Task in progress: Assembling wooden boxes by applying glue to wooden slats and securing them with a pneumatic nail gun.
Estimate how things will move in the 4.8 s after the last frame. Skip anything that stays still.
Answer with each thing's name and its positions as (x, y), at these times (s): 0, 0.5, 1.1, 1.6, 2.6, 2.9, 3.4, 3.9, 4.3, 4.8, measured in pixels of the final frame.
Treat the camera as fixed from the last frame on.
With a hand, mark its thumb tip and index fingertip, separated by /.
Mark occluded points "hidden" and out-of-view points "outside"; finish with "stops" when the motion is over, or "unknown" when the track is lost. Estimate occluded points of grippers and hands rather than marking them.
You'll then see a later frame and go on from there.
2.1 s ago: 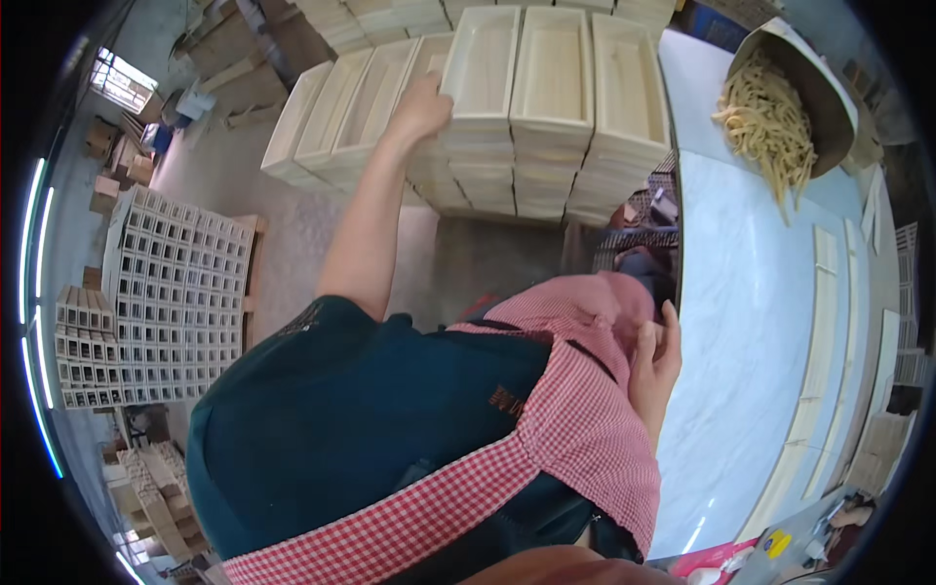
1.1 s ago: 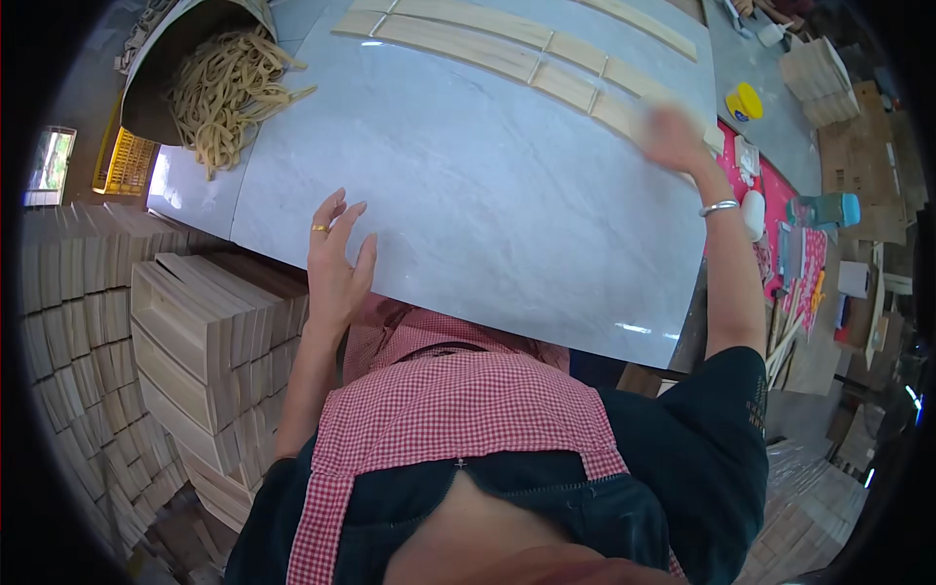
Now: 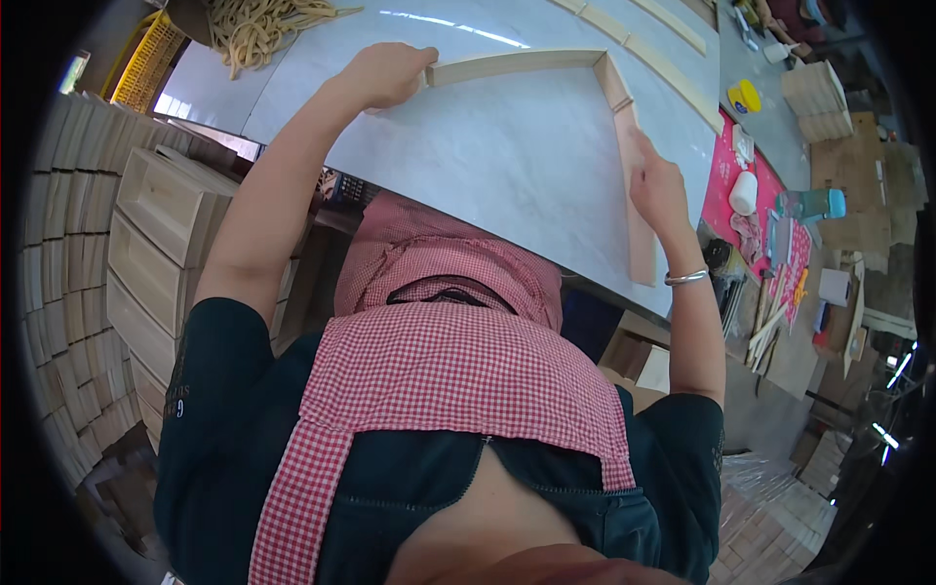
notched wooden strip that folds into a box frame: (585, 61) (561, 75) (515, 111) (516, 114) (519, 117) (508, 119) (516, 127) (512, 126) (523, 125) (511, 130)
tan rubber band: hidden hidden hidden hidden hidden (354, 12) outside (434, 87) (456, 117) (536, 175)
left hand: (409, 75)/(418, 66) (411, 73)/(423, 39) (426, 76)/(431, 66) (430, 116)/(427, 86) (420, 153)/(418, 80) (432, 157)/(428, 79) (424, 160)/(422, 81) (418, 163)/(413, 80) (422, 157)/(420, 79) (407, 161)/(411, 85)
right hand: (641, 171)/(637, 153) (579, 158)/(575, 140) (524, 146)/(535, 139) (527, 143)/(538, 137) (400, 108)/(409, 90) (356, 11)/(361, 1) outside (417, 85)/(423, 87) (397, 178)/(408, 173) (638, 173)/(643, 140)

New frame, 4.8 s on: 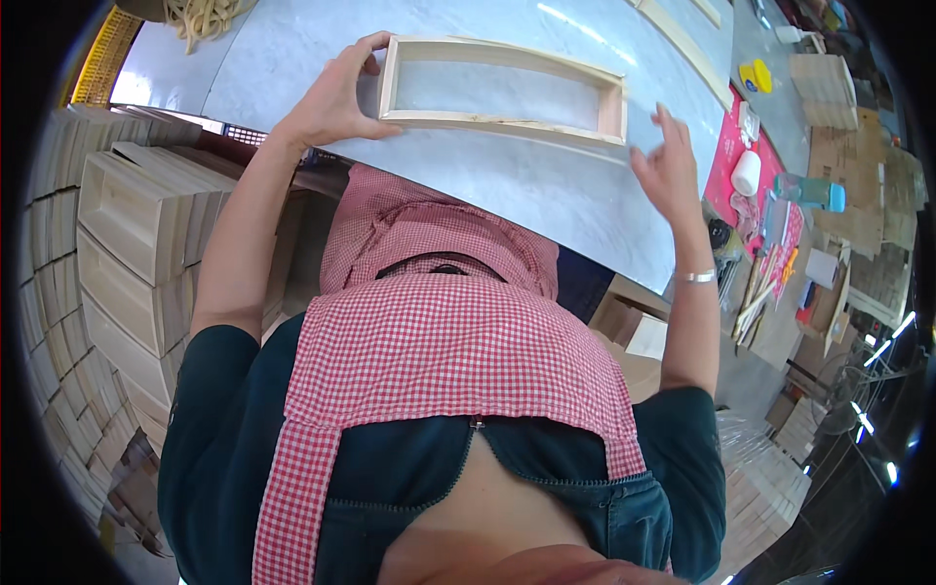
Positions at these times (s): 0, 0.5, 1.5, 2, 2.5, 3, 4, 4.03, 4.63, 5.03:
notched wooden strip that folds into a box frame: (505, 89) (504, 86) (522, 87) (461, 76) (507, 82) (505, 91) (528, 96) stops
left hand: (392, 130)/(394, 43) (393, 127)/(390, 38) (393, 101)/(396, 91) (354, 96)/(360, 87) (377, 68)/(380, 54) (378, 69)/(383, 60) (456, 32)/(463, 35) (463, 30)/(470, 34) (266, 81)/(268, 84) (297, 60)/(305, 62)
right hand: (645, 147)/(653, 113) (652, 103)/(659, 88) (452, 71)/(463, 28) (526, 66)/(557, 39) (612, 133)/(603, 136) (604, 154)/(597, 146) (605, 154)/(610, 138) (606, 154)/(612, 139) (733, 181)/(742, 184) (722, 156)/(739, 171)

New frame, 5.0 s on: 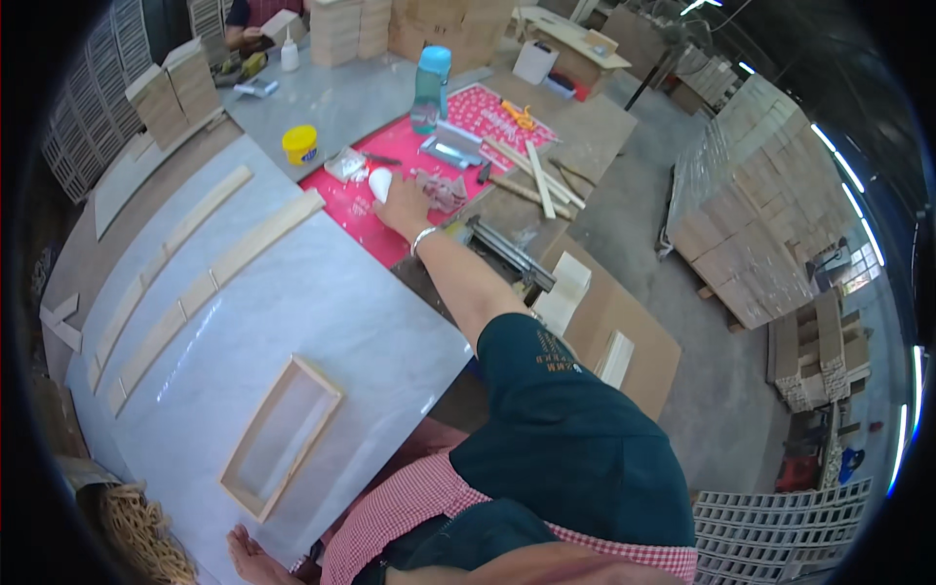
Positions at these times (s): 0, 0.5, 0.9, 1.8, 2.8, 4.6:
white glue bottle with red nozzle: (382, 184) (384, 225) (291, 339) (277, 479) (241, 452) (379, 339)
left hand: (228, 537)/(231, 531) (223, 510)/(231, 514) (256, 547)/(259, 541) (270, 565)/(285, 570) (270, 575)/(279, 575) (261, 566)/(265, 566)
right hand: (376, 202)/(396, 182) (379, 242)/(402, 222) (297, 360)/(313, 309) (288, 481)/(261, 443) (249, 455)/(229, 416) (376, 352)/(381, 310)

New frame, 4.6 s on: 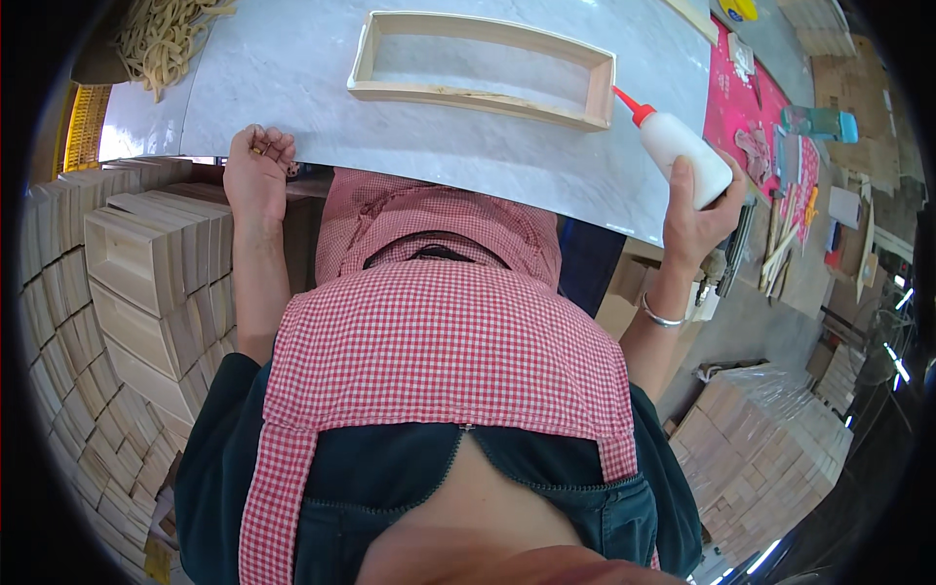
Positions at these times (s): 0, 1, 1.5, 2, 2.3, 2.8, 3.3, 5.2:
white glue bottle with red nozzle: (680, 155) (443, 100) (570, 135) (655, 181) (676, 191) (745, 122) (726, 85) (726, 85)
left hand: (254, 130)/(258, 135) (235, 156)/(253, 173) (250, 137)/(267, 156) (261, 122)/(276, 142) (264, 113)/(279, 133) (307, 112)/(309, 101) (369, 117)/(351, 86) (267, 141)/(248, 123)
right hand: (678, 159)/(716, 152) (445, 114)/(493, 66) (562, 146)/(611, 117) (652, 187)/(691, 176) (677, 194)/(709, 186) (743, 122)/(757, 146) (625, 33)/(630, 5) (720, 172)/(717, 181)

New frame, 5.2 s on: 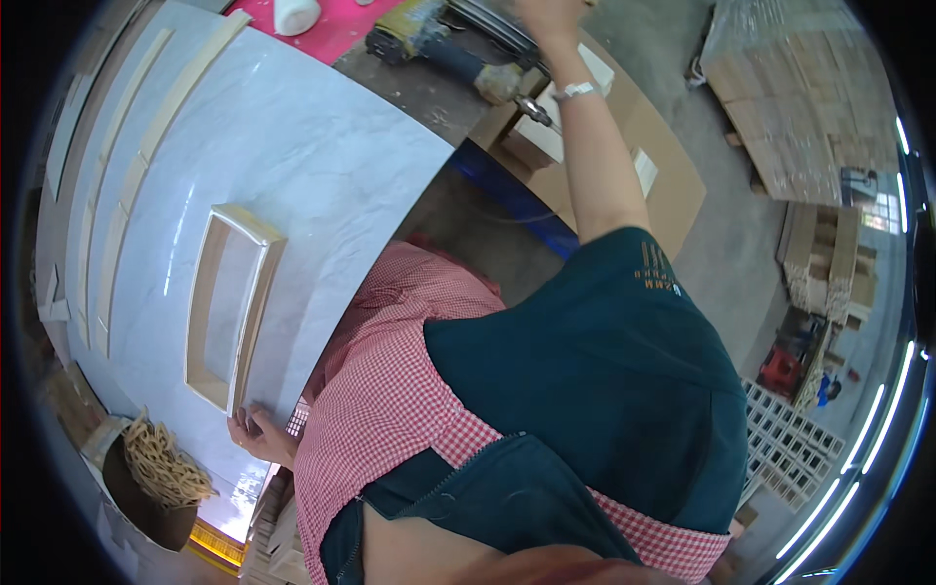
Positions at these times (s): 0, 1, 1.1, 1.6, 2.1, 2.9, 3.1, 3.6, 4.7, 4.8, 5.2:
bunch of pale wooden slats: (643, 173) (672, 208) (678, 212) outside (231, 288) (234, 293) (234, 283) (241, 275) (251, 281) stops
single thin wooden slat: hidden hidden hidden hidden hidden hidden hidden hidden outside outside (199, 283)
left hand: (250, 414)/(236, 416) (237, 380)/(220, 373) (238, 381)/(220, 374) (251, 370)/(234, 363) (238, 362)/(226, 360) (233, 366)/(225, 365) (232, 369)/(226, 369) (235, 372)/(228, 371) (229, 416)/(213, 410) (222, 417)/(206, 410) (181, 344)/(144, 333)
right hand: outside (654, 222)/(667, 239) (654, 225)/(666, 243) (618, 99)/(653, 73) (266, 248)/(197, 238) (274, 240)/(212, 240) (276, 219)/(228, 206) (317, 196)/(314, 192) (642, 10)/(654, 16) (636, 6)/(642, 13) (285, 164)/(279, 164)

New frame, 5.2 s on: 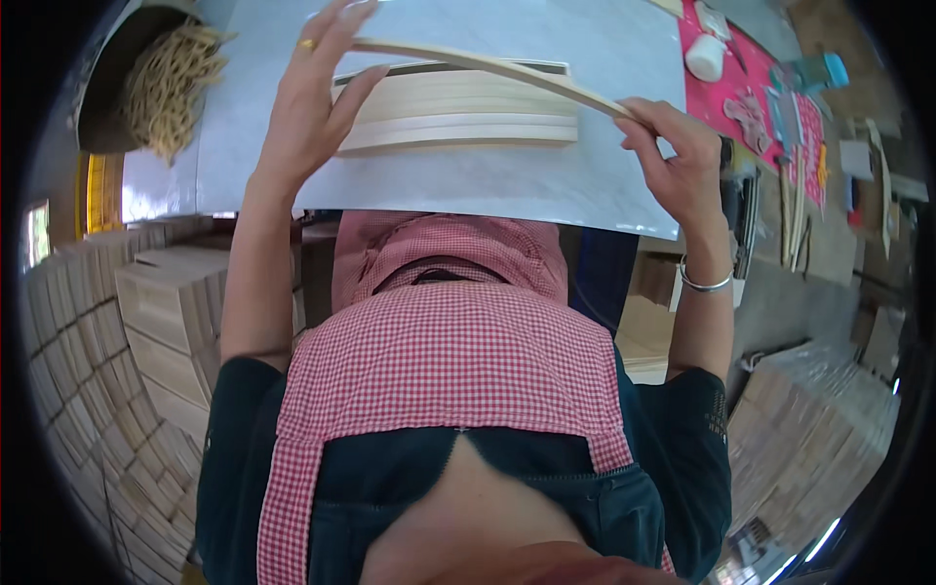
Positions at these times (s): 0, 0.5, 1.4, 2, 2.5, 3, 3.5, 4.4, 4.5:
single thin wooden slat: (490, 64) (442, 54) (451, 52) (449, 59) stops
left hand: (374, 66)/(372, 13) (336, 78)/(339, 63) (355, 94)/(345, 51) (342, 73)/(344, 71) (332, 79)/(333, 76) (319, 99)/(325, 93) (321, 120)/(321, 102) (508, 149)/(506, 99) (509, 148)/(507, 99)
right hand: (640, 114)/(635, 107) (573, 58)/(567, 48) (575, 56)/(570, 47) (578, 64)/(580, 61) (576, 68)/(575, 64) (574, 94)/(574, 85) (571, 98)/(571, 88) stops

